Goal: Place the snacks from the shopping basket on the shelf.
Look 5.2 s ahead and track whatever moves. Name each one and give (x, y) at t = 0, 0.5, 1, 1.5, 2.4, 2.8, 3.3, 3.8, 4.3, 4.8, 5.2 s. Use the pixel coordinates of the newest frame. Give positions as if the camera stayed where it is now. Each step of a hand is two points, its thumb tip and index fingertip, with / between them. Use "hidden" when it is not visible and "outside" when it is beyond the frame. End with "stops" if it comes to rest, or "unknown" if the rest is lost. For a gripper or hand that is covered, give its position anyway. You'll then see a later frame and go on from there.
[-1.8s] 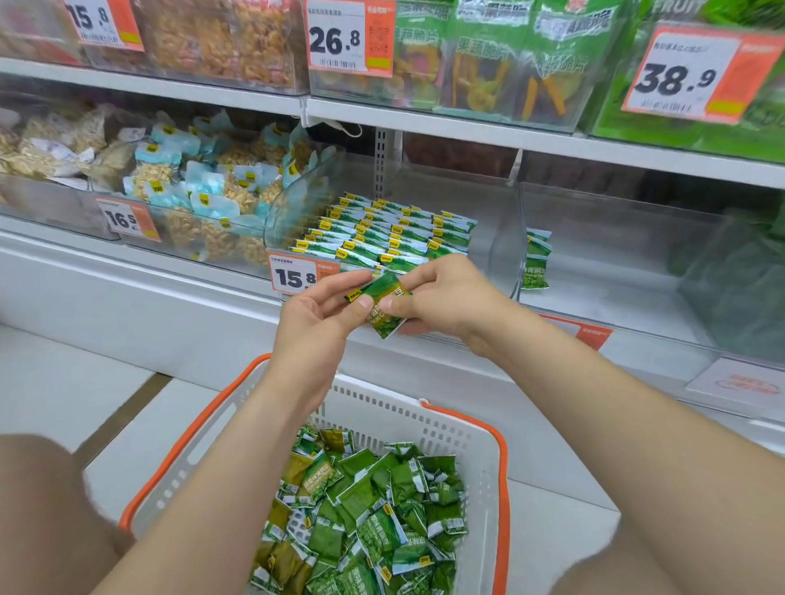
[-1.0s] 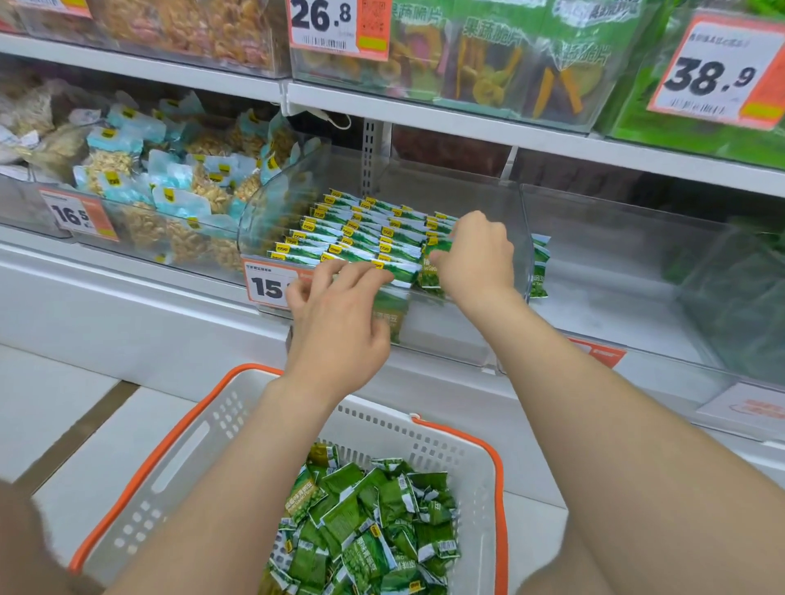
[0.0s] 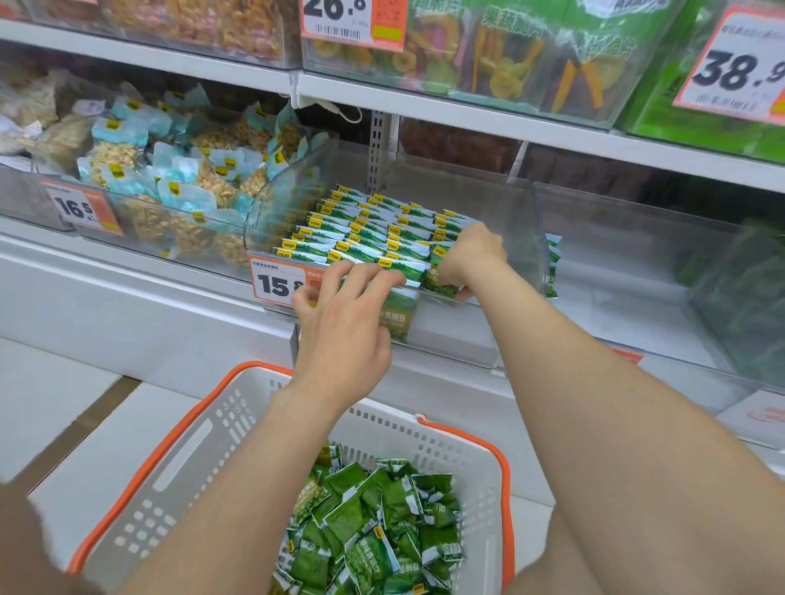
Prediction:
green snack packet: hidden hidden hidden hidden hidden hidden hidden (349, 483) (406, 411) (418, 336) (453, 243)
left hand: (365, 332)/(398, 281) (366, 334)/(399, 283) (364, 333)/(398, 283) (367, 333)/(399, 283) (315, 374)/(331, 350) (279, 522)/(288, 529) outside/(282, 575) (354, 472)/(349, 482) (383, 386)/(384, 395) (379, 310)/(388, 307) (400, 274)/(396, 277)
right hand: (453, 273)/(461, 258) (464, 268)/(459, 244) (447, 277)/(453, 265) (438, 272)/(462, 265) (358, 342)/(378, 342) (338, 523)/(334, 518) (315, 503)/(307, 506) (376, 442)/(368, 443) (394, 431)/(398, 399) (397, 309)/(418, 325) (455, 236)/(467, 225)

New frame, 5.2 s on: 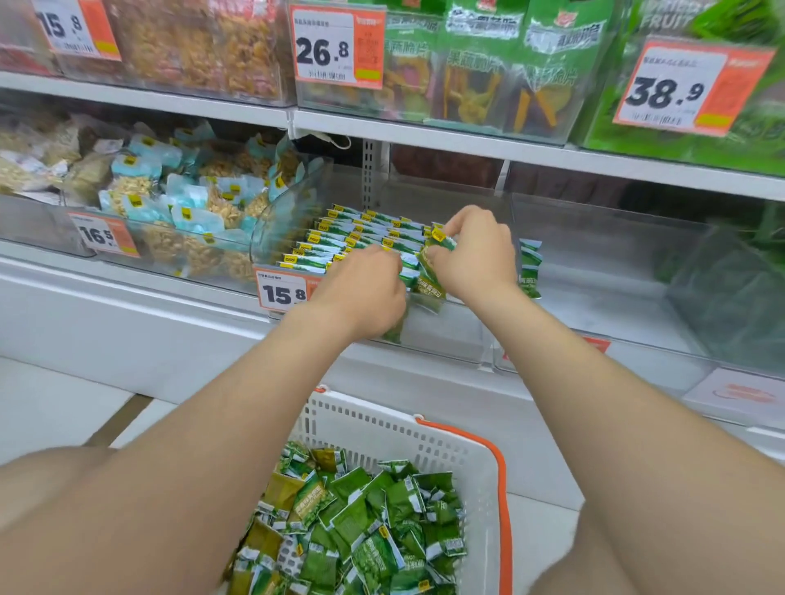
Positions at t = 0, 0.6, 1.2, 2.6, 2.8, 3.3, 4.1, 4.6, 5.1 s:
green snack packet: (435, 249) (427, 280) (428, 282) (431, 286) (431, 286) (431, 286) (431, 286) (431, 286) hidden
green snack packet: hidden hidden hidden hidden hidden (352, 479) (399, 339) (435, 240) (427, 293)
left hand: (390, 280)/(387, 283) (407, 273)/(404, 287) (405, 268)/(382, 292) (250, 591)/(279, 593) outside/(287, 577) (336, 462)/(335, 483) (396, 363)/(388, 350) (389, 336)/(388, 277) (361, 338)/(388, 281)
right hand: (437, 244)/(447, 233) (418, 288)/(460, 260) (410, 285)/(466, 253) (299, 473)/(297, 475) (300, 464)/(301, 471) (357, 411)/(351, 416) (412, 341)/(417, 320) (447, 247)/(447, 233) (449, 284)/(455, 273)

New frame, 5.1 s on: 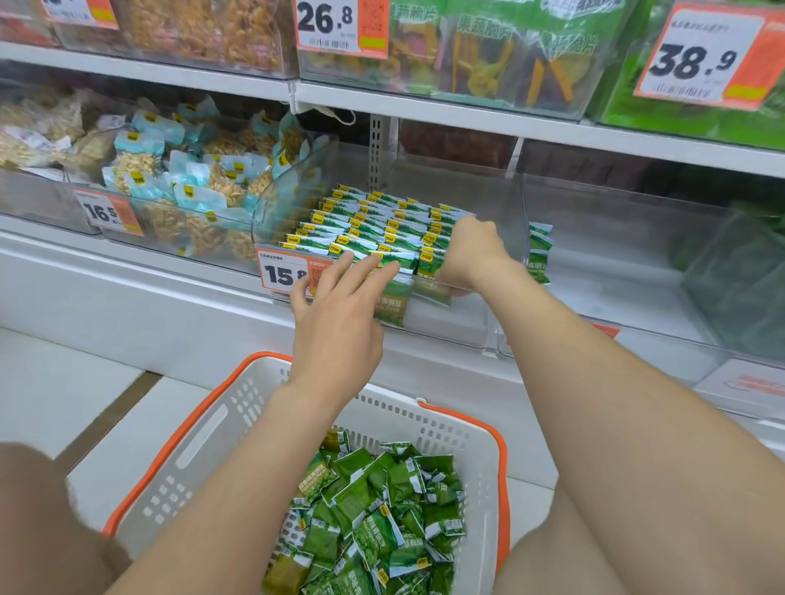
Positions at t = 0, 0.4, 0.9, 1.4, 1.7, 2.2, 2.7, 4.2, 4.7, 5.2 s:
green snack packet: hidden hidden hidden hidden hidden (345, 386) (388, 347) (428, 284) (434, 273) (434, 273)
left hand: (362, 320)/(390, 263) (366, 324)/(393, 264) (295, 391)/(317, 382) (276, 497)/(312, 445) (291, 487)/(299, 470) (362, 396)/(351, 359) (383, 352)/(380, 307) (353, 316)/(385, 264) (267, 418)/(267, 386) (239, 534)/(244, 504)
right hand: (454, 268)/(461, 256) (456, 255)/(459, 243) (340, 379)/(342, 378) (318, 404)/(320, 406) (326, 401)/(328, 405) (373, 369)/(378, 358) (401, 354)/(411, 349) (453, 255)/(447, 255) (318, 403)/(316, 404) (301, 421)/(293, 428)

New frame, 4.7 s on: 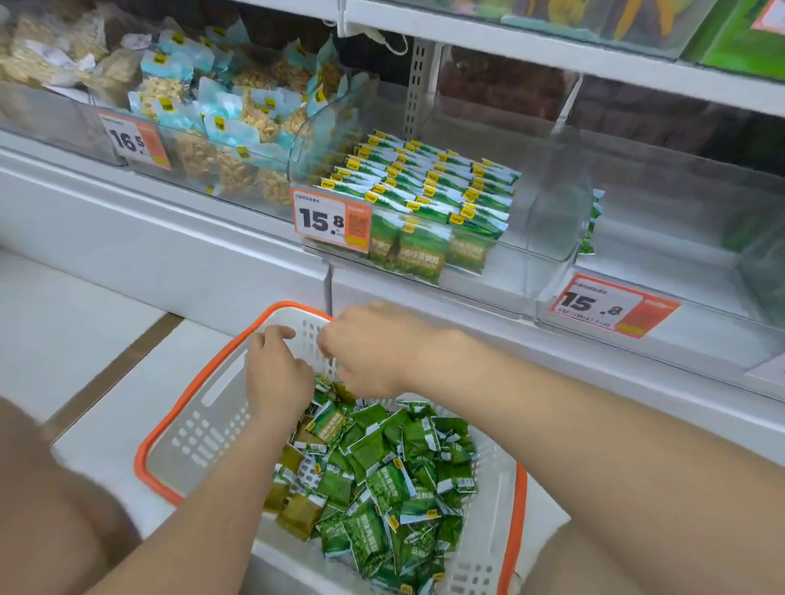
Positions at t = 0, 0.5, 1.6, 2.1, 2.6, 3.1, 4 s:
green snack packet: hidden hidden (344, 351) (407, 276) (441, 279) (445, 288) (479, 243)
left hand: (291, 367)/(292, 336) (258, 473)/(263, 447) (348, 337)/(343, 339) (371, 264)/(379, 280) (404, 255)/(417, 263) (425, 242)/(433, 252) (393, 266)/(421, 213)
right hand: (350, 355)/(347, 356) (327, 372)/(319, 378) (373, 333)/(358, 332) (410, 296)/(410, 266) (436, 282)/(456, 290) (441, 280)/(449, 274) (509, 230)/(497, 214)

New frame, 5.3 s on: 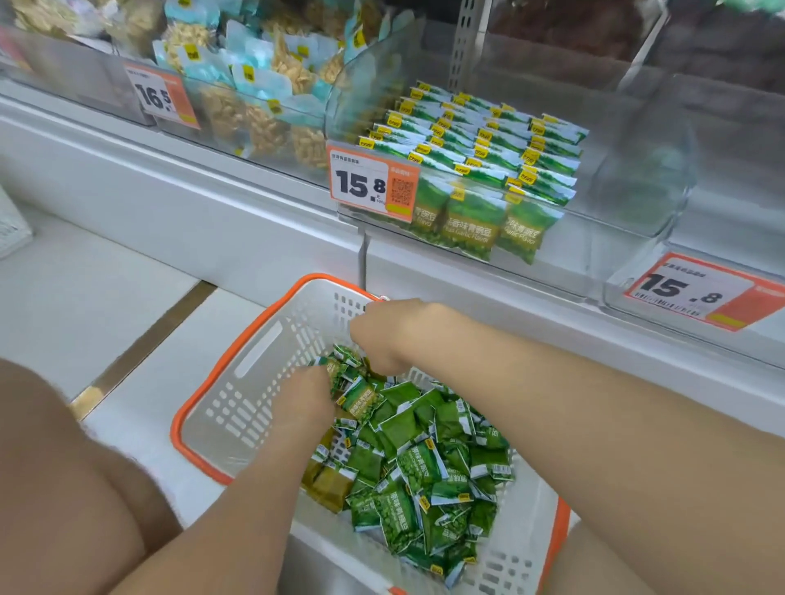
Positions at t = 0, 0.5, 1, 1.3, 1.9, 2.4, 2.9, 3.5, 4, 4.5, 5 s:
green snack packet: hidden hidden (411, 332) (442, 284) (590, 110) (525, 234) (515, 243) (518, 229) (524, 233) stops
left hand: (308, 403)/(321, 395) (311, 447)/(327, 434) (417, 331)/(406, 323) (456, 290)/(445, 284) (484, 168)/(493, 152) (452, 216)/(483, 209) (466, 218)/(477, 217) (464, 194)/(483, 164) (379, 391)/(390, 389) (338, 520)/(354, 471) (329, 506)/(342, 477)
right hand: (384, 346)/(382, 346) (376, 372)/(370, 376) (438, 311)/(424, 306) (458, 277)/(461, 259) (602, 104)/(616, 80) (573, 199)/(550, 215) (512, 240)/(565, 198) (549, 162)/(534, 158) (428, 430)/(421, 425) (433, 494)/(427, 499) (418, 459)/(407, 459)

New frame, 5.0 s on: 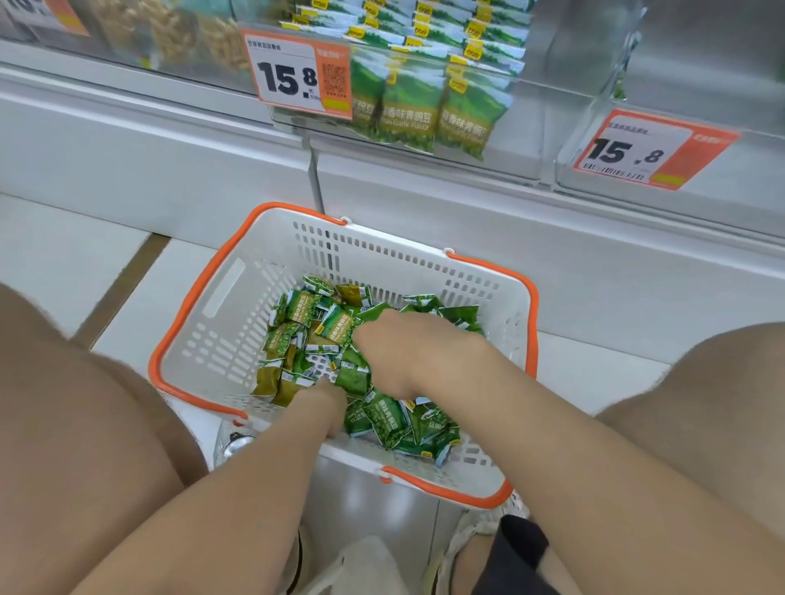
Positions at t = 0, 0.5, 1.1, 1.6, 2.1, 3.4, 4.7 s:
green snack packet: hidden hidden (395, 326) (484, 129) outside hidden outside
left hand: (322, 419)/(332, 395) (315, 402)/(326, 385) (373, 307)/(368, 317) (447, 92)/(452, 122) (504, 15)/(478, 36) (497, 51)/(467, 77) (280, 246)/(274, 248)
right hand: (392, 356)/(381, 356) (393, 357)/(383, 358) (437, 298)/(418, 302) (484, 137)/(486, 115) outside outside (348, 242)/(346, 255)

